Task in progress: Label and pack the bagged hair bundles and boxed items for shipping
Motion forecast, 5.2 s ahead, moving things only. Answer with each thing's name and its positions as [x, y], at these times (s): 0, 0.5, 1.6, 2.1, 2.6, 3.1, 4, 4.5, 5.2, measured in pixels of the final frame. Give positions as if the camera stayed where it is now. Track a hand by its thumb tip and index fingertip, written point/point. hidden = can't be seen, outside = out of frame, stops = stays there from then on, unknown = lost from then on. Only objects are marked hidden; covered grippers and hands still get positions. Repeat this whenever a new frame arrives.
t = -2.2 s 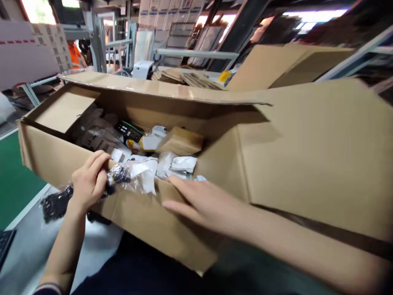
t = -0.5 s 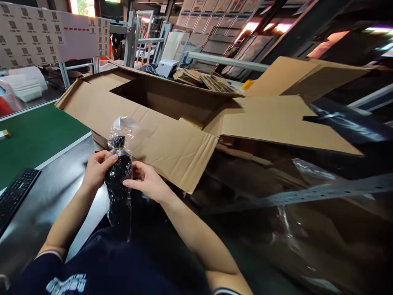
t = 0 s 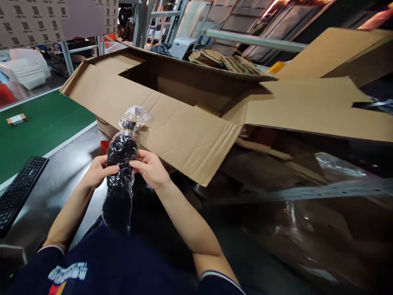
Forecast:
black hair bundle in clear plastic bag: [122, 168] [113, 169] [111, 167] [122, 153] [118, 159] [111, 150] [69, 154] [67, 157] [51, 174]
left hand: [121, 168]/[122, 165] [104, 152]/[111, 157] [101, 168]/[110, 165] [114, 171]/[110, 165] [109, 184]/[106, 183] [83, 197]/[85, 195] [37, 210]/[38, 203] [38, 200]/[38, 195] [12, 146]/[20, 152]

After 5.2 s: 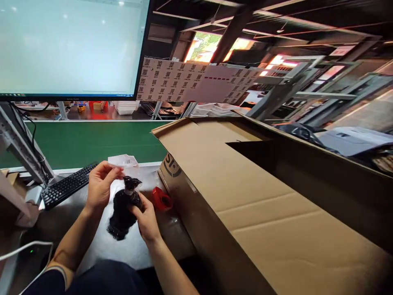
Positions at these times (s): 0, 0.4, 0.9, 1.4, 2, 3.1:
black hair bundle in clear plastic bag: [125, 205] [125, 199] [127, 203] [128, 204] [124, 209] [116, 206]
left hand: [121, 167]/[118, 170] [127, 179]/[123, 181] [124, 185]/[119, 190] [123, 190]/[122, 193] [118, 187]/[117, 189] [160, 224]/[172, 218]
right hand: [125, 203]/[127, 202] [148, 180]/[137, 179] [145, 183]/[149, 186] [146, 189]/[149, 191] [147, 186]/[146, 186] [152, 172]/[148, 176]

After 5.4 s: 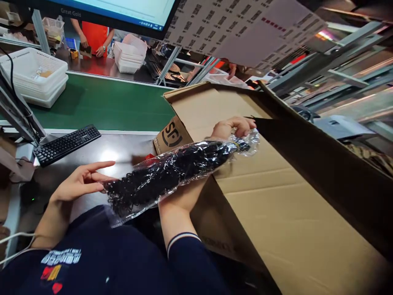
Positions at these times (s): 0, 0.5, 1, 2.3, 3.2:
black hair bundle in clear plastic bag: [175, 170] [171, 173] [157, 154] [139, 168] [146, 180]
left hand: [105, 187]/[114, 163] [99, 185]/[107, 158] [152, 174]/[152, 161] [139, 162]/[136, 157] [145, 162]/[144, 163]

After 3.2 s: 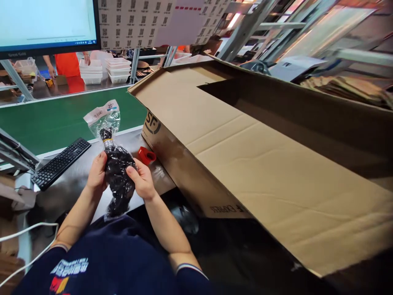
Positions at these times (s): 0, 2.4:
black hair bundle in clear plastic bag: [117, 166] [109, 188]
left hand: [106, 150]/[115, 153] [119, 189]/[115, 186]
right hand: [126, 166]/[126, 173] [116, 169]/[111, 165]

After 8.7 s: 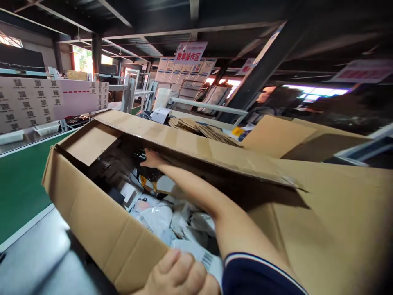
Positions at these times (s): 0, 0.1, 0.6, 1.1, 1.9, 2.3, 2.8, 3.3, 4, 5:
small green and black product box: [147, 166] [145, 167] [146, 223] outside outside outside outside outside outside outside
left hand: outside/[211, 278] outside/[210, 270] outside/[151, 266] outside outside unknown
right hand: [141, 165]/[143, 152] [146, 162]/[147, 148] outside outside outside outside outside outside outside outside

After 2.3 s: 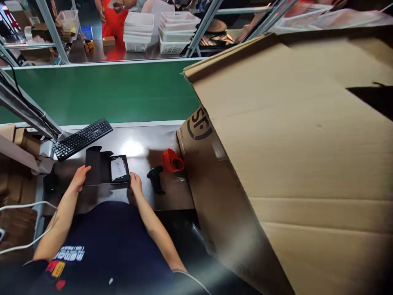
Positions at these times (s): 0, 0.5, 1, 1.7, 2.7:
white barcode paper slip: [118, 168] [117, 168] [106, 177] [119, 195] [97, 177]
right hand: [132, 172]/[128, 174] [117, 173]/[124, 168] [114, 183]/[110, 181] [127, 191]/[123, 187] [121, 175]/[121, 159]

